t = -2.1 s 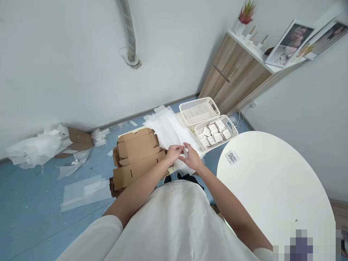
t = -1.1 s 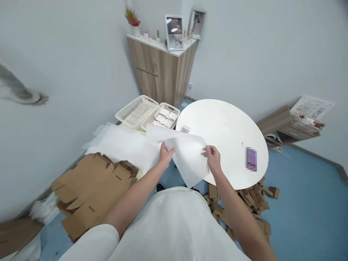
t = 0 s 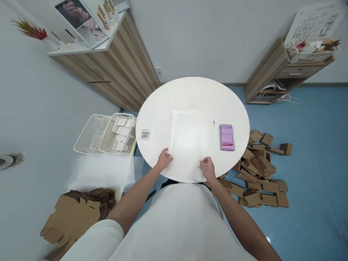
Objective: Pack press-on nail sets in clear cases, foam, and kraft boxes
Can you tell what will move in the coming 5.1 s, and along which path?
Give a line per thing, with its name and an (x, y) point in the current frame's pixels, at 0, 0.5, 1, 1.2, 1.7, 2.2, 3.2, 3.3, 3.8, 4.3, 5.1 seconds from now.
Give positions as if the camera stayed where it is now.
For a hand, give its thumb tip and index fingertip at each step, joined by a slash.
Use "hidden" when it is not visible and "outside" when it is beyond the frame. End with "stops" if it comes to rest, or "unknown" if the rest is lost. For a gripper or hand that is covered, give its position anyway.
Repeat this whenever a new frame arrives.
clear press-on nail case: (145, 134) (145, 134) (145, 134) (145, 134) (145, 134) (145, 135) (185, 155) (184, 159) (184, 164) (184, 164) (180, 169)
left hand: (173, 157)/(167, 148) (176, 162)/(177, 152) (172, 162)/(172, 150) (172, 163)/(172, 151) (148, 146)/(140, 137) (141, 141)/(141, 136) (178, 163)/(179, 154) (178, 166)/(179, 158) (176, 173)/(179, 162) (175, 175)/(181, 165) (172, 174)/(180, 165)
right hand: (201, 160)/(203, 161) (195, 168)/(194, 157) (190, 167)/(190, 158) (191, 165)/(190, 158) (161, 149)/(164, 143) (140, 143)/(149, 136) (187, 170)/(188, 159) (188, 173)/(188, 162) (190, 176)/(192, 166) unknown

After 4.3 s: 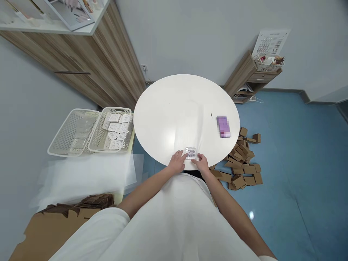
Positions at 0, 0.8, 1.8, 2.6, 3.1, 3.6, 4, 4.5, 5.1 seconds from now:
white foam wrapping sheet: (189, 136) (186, 139) (183, 136) (186, 136) (186, 139) (183, 145) (183, 142) (182, 144) (183, 146)
left hand: (183, 165)/(187, 154) (180, 164)/(186, 155) (182, 152)/(183, 152) (185, 153)/(187, 148) (183, 159)/(186, 151) (182, 162)/(184, 158) (173, 152)/(172, 152) (169, 152)/(168, 150) (180, 160)/(183, 149)

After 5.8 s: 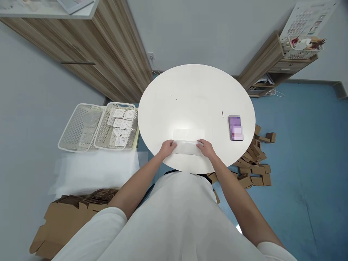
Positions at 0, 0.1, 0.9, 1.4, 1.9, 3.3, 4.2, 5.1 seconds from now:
left hand: (177, 145)/(176, 147) (175, 144)/(174, 146) (187, 161)/(192, 149) (189, 161)/(191, 146) (182, 162)/(181, 149) (186, 154)/(187, 153) (184, 162)/(186, 150) (184, 155)/(184, 151)
right hand: (198, 145)/(197, 142) (200, 144)/(199, 141) (199, 148)/(201, 147) (194, 147)/(192, 147) (192, 153)/(191, 142) (185, 157)/(187, 146) (190, 163)/(184, 152) (189, 155)/(186, 152)

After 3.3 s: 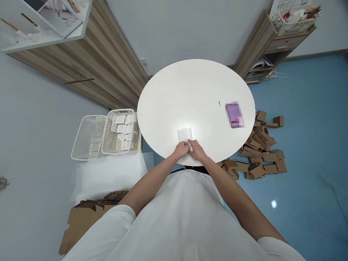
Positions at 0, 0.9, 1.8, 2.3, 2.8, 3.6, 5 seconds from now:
white foam wrapping sheet: (185, 138) (186, 143) (186, 142) (185, 139) (184, 138) (159, 127) (146, 123)
left hand: (188, 148)/(189, 147) (186, 156)/(187, 144) (185, 148)/(185, 145) (182, 140)/(176, 136) (179, 139)/(177, 140) (155, 130)/(154, 131) (148, 137)/(140, 133)
right hand: (188, 151)/(188, 140) (193, 156)/(186, 146) (190, 148)/(188, 146) (189, 135)/(187, 130) (192, 138)/(193, 137) (162, 129)/(165, 130) (159, 134)/(164, 130)

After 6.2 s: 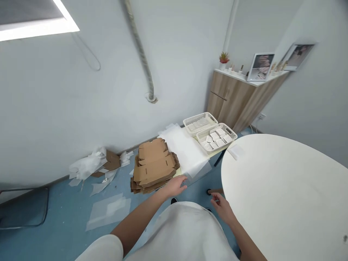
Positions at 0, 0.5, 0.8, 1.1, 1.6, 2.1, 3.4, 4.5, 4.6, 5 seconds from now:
kraft cardboard box blank: (154, 161) (154, 161) (154, 161) (154, 161) (156, 162) (153, 160) (173, 163) (276, 220) (275, 222) (274, 213)
left hand: (187, 187)/(189, 180) (151, 180)/(152, 175) (151, 180)/(151, 174) (152, 177)/(152, 172) (158, 181)/(155, 170) (152, 170)/(155, 173) (150, 169)/(151, 165) (247, 201)/(252, 199) (249, 200)/(252, 199) (248, 191)/(253, 192)
right hand: (213, 201)/(211, 196) (176, 191)/(176, 178) (171, 175)/(171, 164) (170, 172)/(169, 166) (166, 161)/(168, 157) (161, 161)/(169, 151) (183, 168)/(187, 163) outside/(312, 256) outside/(307, 254) outside/(293, 251)

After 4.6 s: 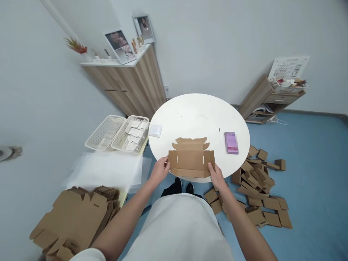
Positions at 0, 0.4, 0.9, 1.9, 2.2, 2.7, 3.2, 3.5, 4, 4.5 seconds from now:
kraft cardboard box blank: (191, 157) (191, 151) (193, 149) (193, 145) (193, 145) (189, 151) (187, 155) (185, 155) (184, 155) (182, 157)
left hand: (169, 163)/(173, 159) (170, 155)/(174, 151) (176, 153)/(177, 148) (183, 159)/(188, 153) (186, 157)/(187, 144) (182, 164)/(187, 150) (168, 167)/(163, 153) (166, 163)/(165, 155) (168, 165)/(167, 161) (169, 163)/(170, 159)
right hand: (209, 163)/(206, 159) (206, 167)/(205, 162) (207, 163)/(207, 158) (207, 136)/(206, 136) (206, 138)/(204, 140) (194, 163)/(196, 149) (192, 171)/(192, 155) (189, 172)/(190, 155) (187, 171)/(190, 156) (184, 176)/(187, 158)

